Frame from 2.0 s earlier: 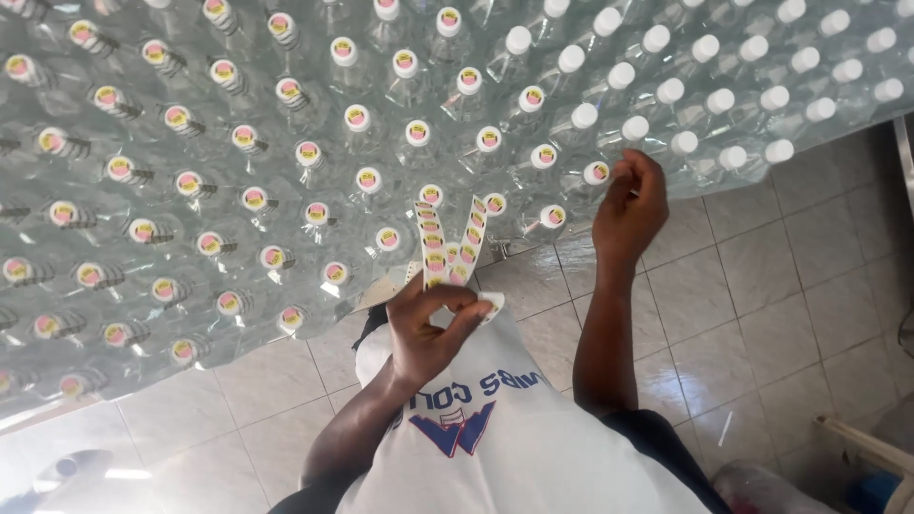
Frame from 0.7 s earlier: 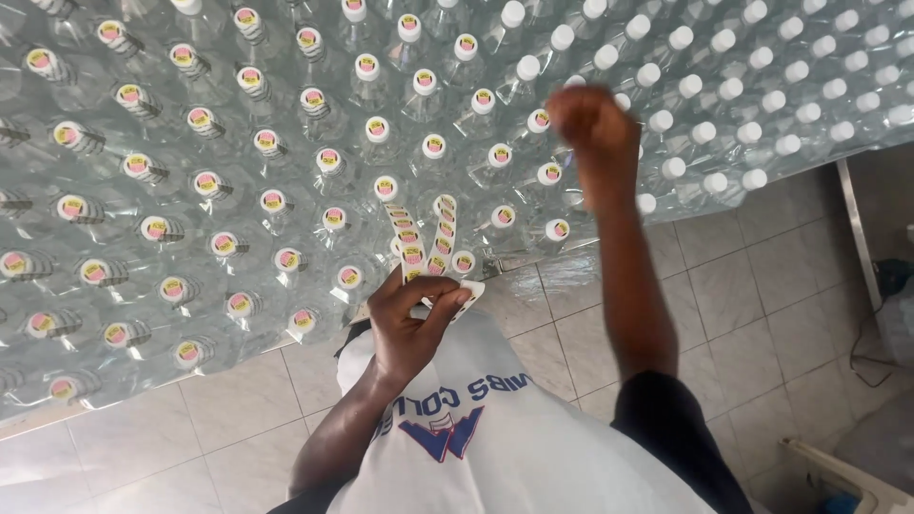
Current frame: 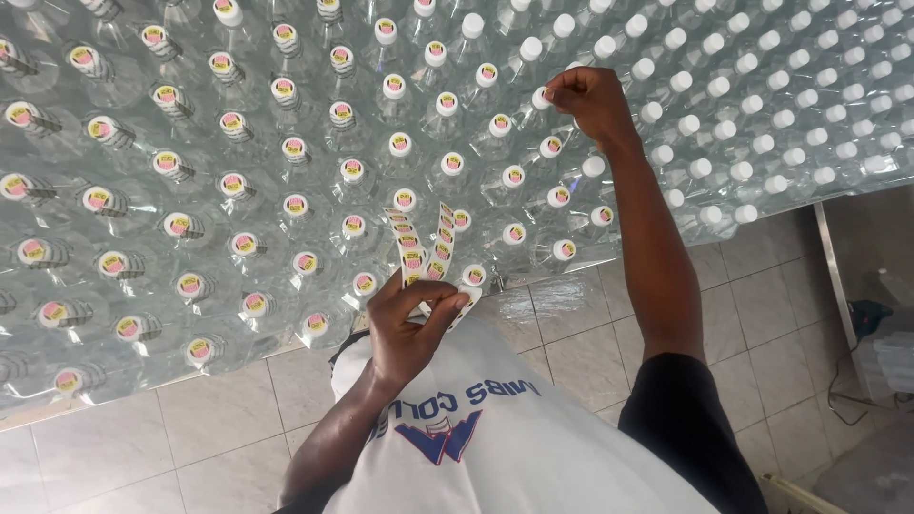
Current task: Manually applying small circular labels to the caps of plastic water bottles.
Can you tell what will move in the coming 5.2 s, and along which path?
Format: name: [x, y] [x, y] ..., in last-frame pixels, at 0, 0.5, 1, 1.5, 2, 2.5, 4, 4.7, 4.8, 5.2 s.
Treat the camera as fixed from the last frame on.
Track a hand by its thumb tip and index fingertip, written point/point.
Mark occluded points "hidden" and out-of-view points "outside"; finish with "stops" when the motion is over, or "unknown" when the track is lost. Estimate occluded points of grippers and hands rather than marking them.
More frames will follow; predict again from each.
strip of round labels: [424, 261] [421, 262] [428, 271] [427, 258] [415, 275] [404, 309] [398, 338] [392, 244] [438, 246] [489, 257]
round pink and yellow label: hidden hidden hidden hidden hidden [467, 321] [474, 24] stops
left hand: [464, 295]/[457, 299] [462, 297]/[455, 302] [469, 304]/[463, 307] [470, 282]/[462, 289] [474, 308]/[463, 285] [469, 327]/[455, 327] [419, 411]/[407, 398] [449, 273]/[437, 283] [486, 277]/[475, 278] [540, 280]/[532, 267]
right hand: [545, 95]/[547, 94] [543, 93]/[549, 92] [544, 84]/[543, 90] [495, 305]/[480, 260] [479, 299]/[474, 285] [479, 311]/[476, 306] [465, 8]/outside [459, 293]/[448, 252] [495, 282]/[486, 259] [553, 266]/[544, 252]

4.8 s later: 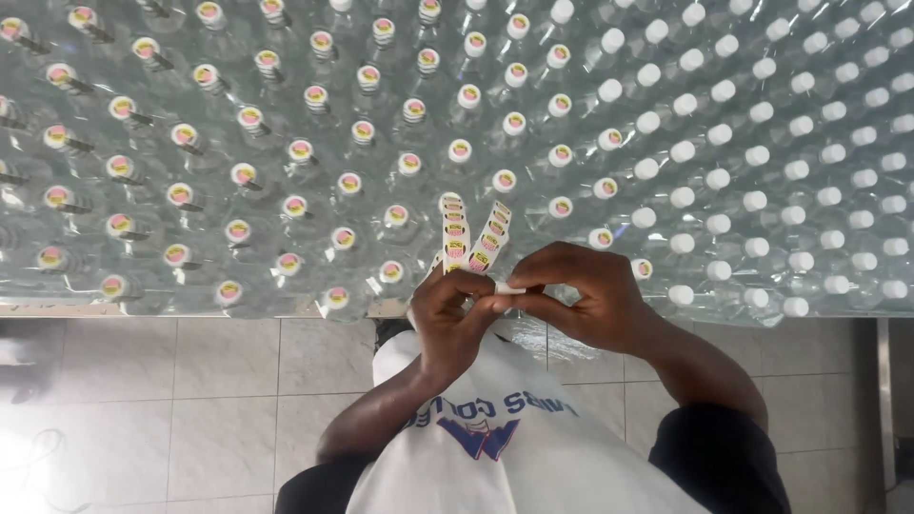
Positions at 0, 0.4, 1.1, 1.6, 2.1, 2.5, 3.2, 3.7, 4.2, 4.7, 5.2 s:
strip of round labels: [468, 251] [514, 276] [490, 243] [479, 237] [462, 232] [465, 228] [466, 222] [453, 182] [464, 184] [460, 182] [452, 198]
round pink and yellow label: hidden hidden [546, 268] [604, 70] [569, 1] [566, 5] stops
round pink and yellow label: hidden hidden hidden hidden hidden hidden hidden hidden hidden [518, 205] outside
left hand: [506, 294]/[495, 292] [559, 312]/[554, 297] [528, 277]/[533, 273] [531, 277]/[521, 278] [512, 268]/[501, 268] [513, 263]/[502, 265] [512, 259]/[502, 261] [499, 206]/[489, 213] [511, 219]/[501, 192] [512, 214]/[504, 212] [502, 233]/[498, 234]
right hand: [513, 301]/[510, 276] [576, 302]/[570, 286] [551, 272]/[548, 257] [606, 79]/[604, 82] [568, 2]/[570, 3] [565, 5]/[566, 5] outside/[561, 8] [522, 183]/[508, 140] [525, 212]/[520, 194] [523, 201]/[525, 193] outside

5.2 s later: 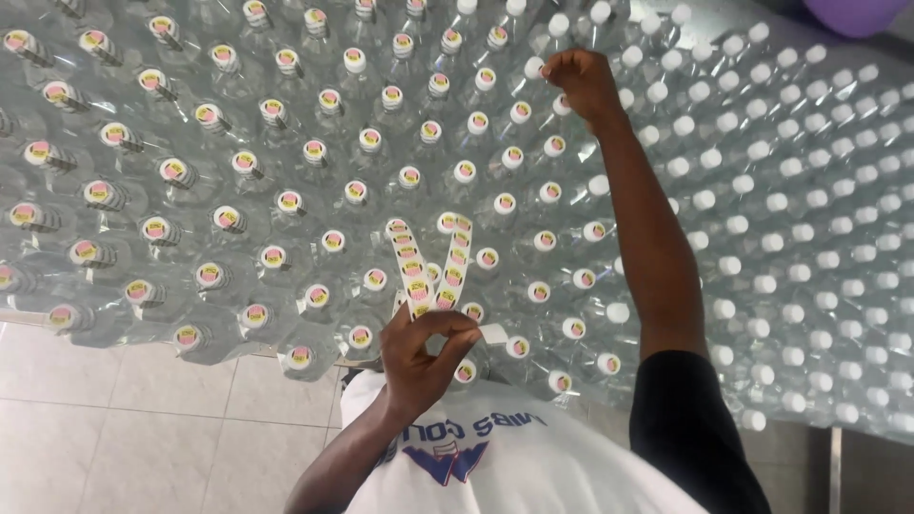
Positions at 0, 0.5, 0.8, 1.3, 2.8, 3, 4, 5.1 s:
strip of round labels: [431, 286] [418, 276] [414, 273] [413, 273] [492, 313] [514, 322] [518, 345] [516, 367]
left hand: [476, 328]/[472, 328] [463, 316]/[459, 317] [460, 313]/[457, 314] [458, 312]/[456, 315] [488, 352]/[522, 338] [512, 364]/[540, 347] [482, 354]/[503, 335] [545, 409]/[545, 399]
right hand: [544, 68]/[544, 73] [535, 66]/[538, 64] [531, 64]/[537, 64] [527, 50]/[541, 47] [808, 257]/[817, 245] [638, 301]/[617, 287] [551, 333]/[551, 326] [556, 410]/[558, 392]

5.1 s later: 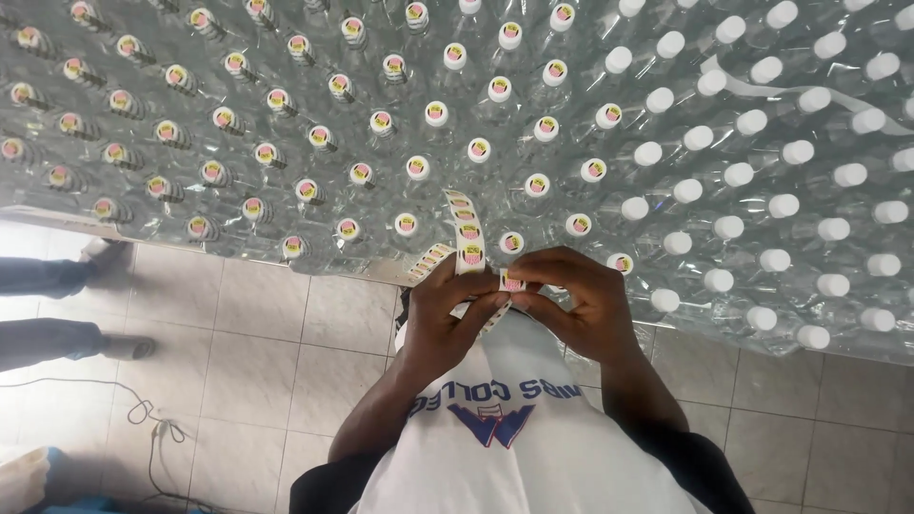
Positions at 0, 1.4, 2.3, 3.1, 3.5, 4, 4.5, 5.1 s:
strip of round labels: [470, 248] [477, 234] [461, 207] [437, 194] [458, 207] [449, 207] [491, 243] [493, 254]
round pink and yellow label: [513, 283] [637, 41] [610, 49] [614, 56] stops
round pink and yellow label: hidden hidden hidden hidden hidden [485, 261] [631, 206] [632, 205]
left hand: [502, 293]/[503, 283] [486, 285]/[477, 293] [471, 251]/[467, 264] [473, 255]/[466, 221] [469, 269]/[477, 245] [472, 265]/[482, 262] [506, 310]/[499, 300] [502, 317]/[498, 313]
right hand: [512, 293]/[512, 273] [633, 40]/[635, 46] [612, 59]/[611, 53] [487, 259]/[480, 248] [490, 265]/[480, 263] [491, 267]/[486, 251] [627, 224]/[622, 222] [636, 207]/[638, 205]

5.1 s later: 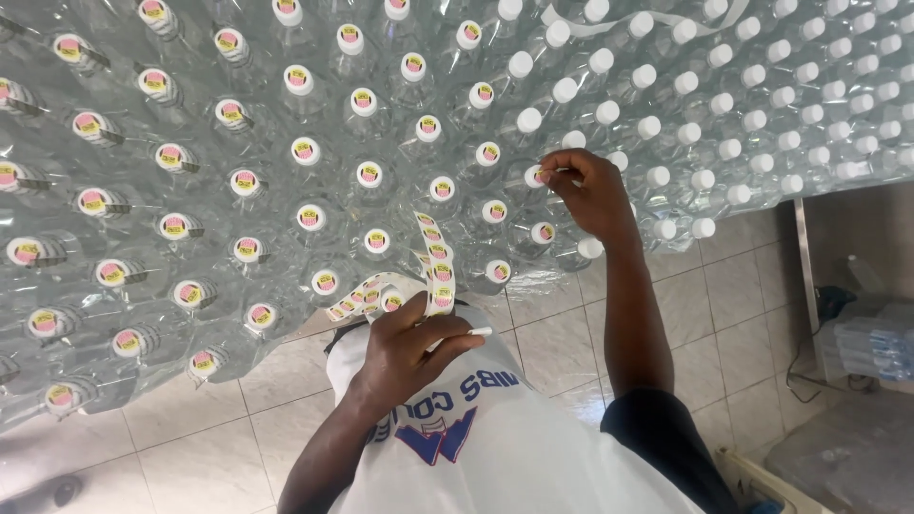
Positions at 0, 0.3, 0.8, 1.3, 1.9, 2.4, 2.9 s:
strip of round labels: [440, 277] [441, 273] [442, 260] [431, 236] [435, 241] [449, 250] [441, 249]
round pink and yellow label: hidden hidden hidden [484, 285] [498, 283] [596, 189] [584, 193]
left hand: [474, 334]/[469, 331] [475, 334]/[469, 331] [486, 314]/[475, 309] [485, 297]/[471, 272] [481, 289]/[485, 282] [492, 303]/[486, 299] [486, 301]/[477, 298]
right hand: [544, 176]/[544, 172] [541, 175]/[545, 155] [552, 156]/[548, 158] [492, 292]/[488, 273] [503, 283]/[503, 275] [600, 193]/[605, 190] [589, 192]/[589, 191]

